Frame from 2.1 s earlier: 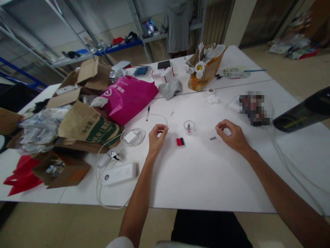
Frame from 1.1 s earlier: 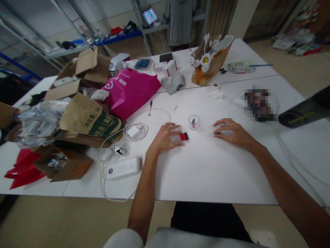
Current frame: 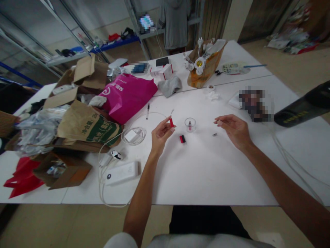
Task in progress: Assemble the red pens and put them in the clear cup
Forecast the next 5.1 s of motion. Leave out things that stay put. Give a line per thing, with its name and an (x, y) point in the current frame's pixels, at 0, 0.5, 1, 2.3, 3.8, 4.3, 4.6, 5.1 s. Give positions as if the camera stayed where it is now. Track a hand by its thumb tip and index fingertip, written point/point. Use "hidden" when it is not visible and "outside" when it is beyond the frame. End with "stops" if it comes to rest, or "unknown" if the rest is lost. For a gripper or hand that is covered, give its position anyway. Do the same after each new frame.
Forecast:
red pen barrel: (171, 123) (195, 135) (197, 138) (197, 139) (197, 138) (198, 139) (197, 138) (197, 136)
small metal pen tip: (215, 123) (205, 133) (204, 137) (204, 139) hidden hidden hidden (203, 136)
left hand: (176, 130)/(171, 117) (193, 140)/(193, 137) (194, 140)/(189, 139) (194, 140)/(190, 140) (192, 140)/(194, 139) (193, 141)/(195, 139) (193, 139)/(194, 137) (192, 138)/(193, 135)
right hand: (218, 123)/(220, 120) (209, 134)/(208, 131) (204, 141)/(204, 138) (203, 142)/(203, 139) (202, 141)/(202, 140) (203, 138)/(204, 146) (205, 136)/(204, 143) (204, 139)/(204, 140)

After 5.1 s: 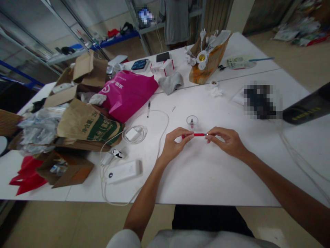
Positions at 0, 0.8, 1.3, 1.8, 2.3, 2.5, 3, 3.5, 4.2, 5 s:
red pen barrel: (199, 134) (199, 136) (199, 135) (199, 136) (199, 136) (199, 135) (188, 128) (180, 123) (190, 108) (189, 120)
left hand: (194, 136)/(195, 134) (195, 137)/(195, 135) (194, 136)/(195, 135) (195, 138)/(195, 135) (194, 139)/(196, 136) (194, 138)/(195, 136) (186, 132)/(186, 129) (183, 129)/(182, 126) (175, 122)/(177, 124) (176, 122)/(178, 125)
right hand: (207, 138)/(207, 139) (207, 137)/(208, 140) (207, 138)/(206, 137) (207, 137)/(208, 140) (207, 137)/(209, 141) (207, 136)/(208, 140) (196, 131)/(194, 127) (185, 117)/(183, 120) (194, 104)/(192, 106) (193, 115)/(190, 119)

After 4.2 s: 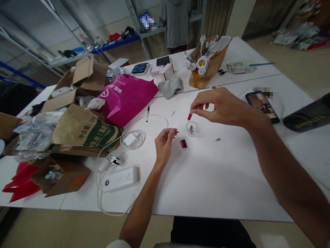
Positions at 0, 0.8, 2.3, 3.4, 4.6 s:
red pen barrel: (190, 116) (188, 127) (190, 130) stops
left hand: (174, 129)/(176, 131) (175, 130)/(177, 131) (178, 132)/(179, 133) (171, 129)/(173, 131) (188, 155)/(186, 141)
right hand: (194, 112)/(192, 114) (193, 122)/(189, 126) (192, 126)/(190, 129) (204, 110)/(207, 112) (216, 143)/(216, 139)

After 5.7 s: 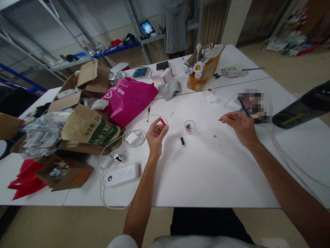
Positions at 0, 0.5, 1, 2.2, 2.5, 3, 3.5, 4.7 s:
red pen barrel: (163, 122) (178, 128) (195, 137) stops
small metal pen tip: (220, 121) (214, 124) (202, 135) (203, 137) hidden hidden hidden (202, 136)
left hand: (169, 127)/(161, 118) (180, 134)/(178, 122) (192, 141)/(195, 136) stops
right hand: (222, 119)/(223, 119) (216, 123)/(216, 121) (203, 139)/(203, 136) (201, 141)/(200, 138) (201, 140)/(200, 139) (202, 138)/(201, 143) (203, 137)/(204, 143) (203, 138)/(203, 139)

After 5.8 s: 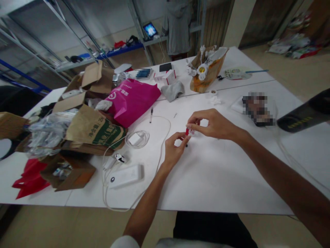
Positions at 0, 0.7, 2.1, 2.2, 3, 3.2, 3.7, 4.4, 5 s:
red pen barrel: (187, 132) (186, 128) (184, 128) (184, 128) (193, 121) (193, 122) (193, 126) stops
left hand: (190, 136)/(189, 137) (189, 135)/(185, 135) (185, 135)/(180, 136) (185, 135)/(180, 135) (182, 132)/(181, 132) stops
right hand: (188, 127)/(189, 129) (191, 122)/(191, 124) (191, 122)/(188, 124) (191, 122)/(189, 124) (195, 117)/(195, 119) (196, 118)/(195, 121) (195, 122)/(193, 125) stops

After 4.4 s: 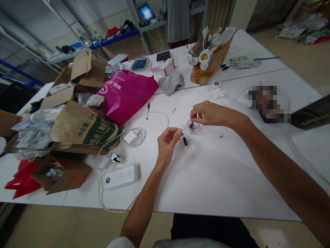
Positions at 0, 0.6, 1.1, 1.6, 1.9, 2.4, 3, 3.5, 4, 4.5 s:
black pen barrel: (185, 141) (185, 141) (185, 141) (185, 141) (185, 141) (185, 141) (185, 142) (185, 139) (187, 134) (201, 142)
small metal pen tip: (221, 136) (221, 136) (221, 136) (221, 136) (221, 136) (221, 136) (221, 138) (222, 132) (225, 126) (208, 141)
left hand: (181, 131)/(181, 132) (181, 131)/(181, 132) (179, 129)/(179, 131) (182, 134)/(180, 131) (176, 133)/(177, 131) (177, 134)/(179, 135) (191, 144)/(182, 148) (186, 142)/(182, 145) (186, 139)/(184, 139) (198, 146)/(194, 144)
right hand: (194, 121)/(194, 124) (194, 121)/(194, 123) (197, 113)/(196, 115) (225, 120)/(227, 121) (230, 123)/(232, 124) (227, 125)/(229, 127) (218, 140)/(222, 135) (221, 132)/(224, 132) (226, 129)/(227, 124) (209, 143)/(208, 140)

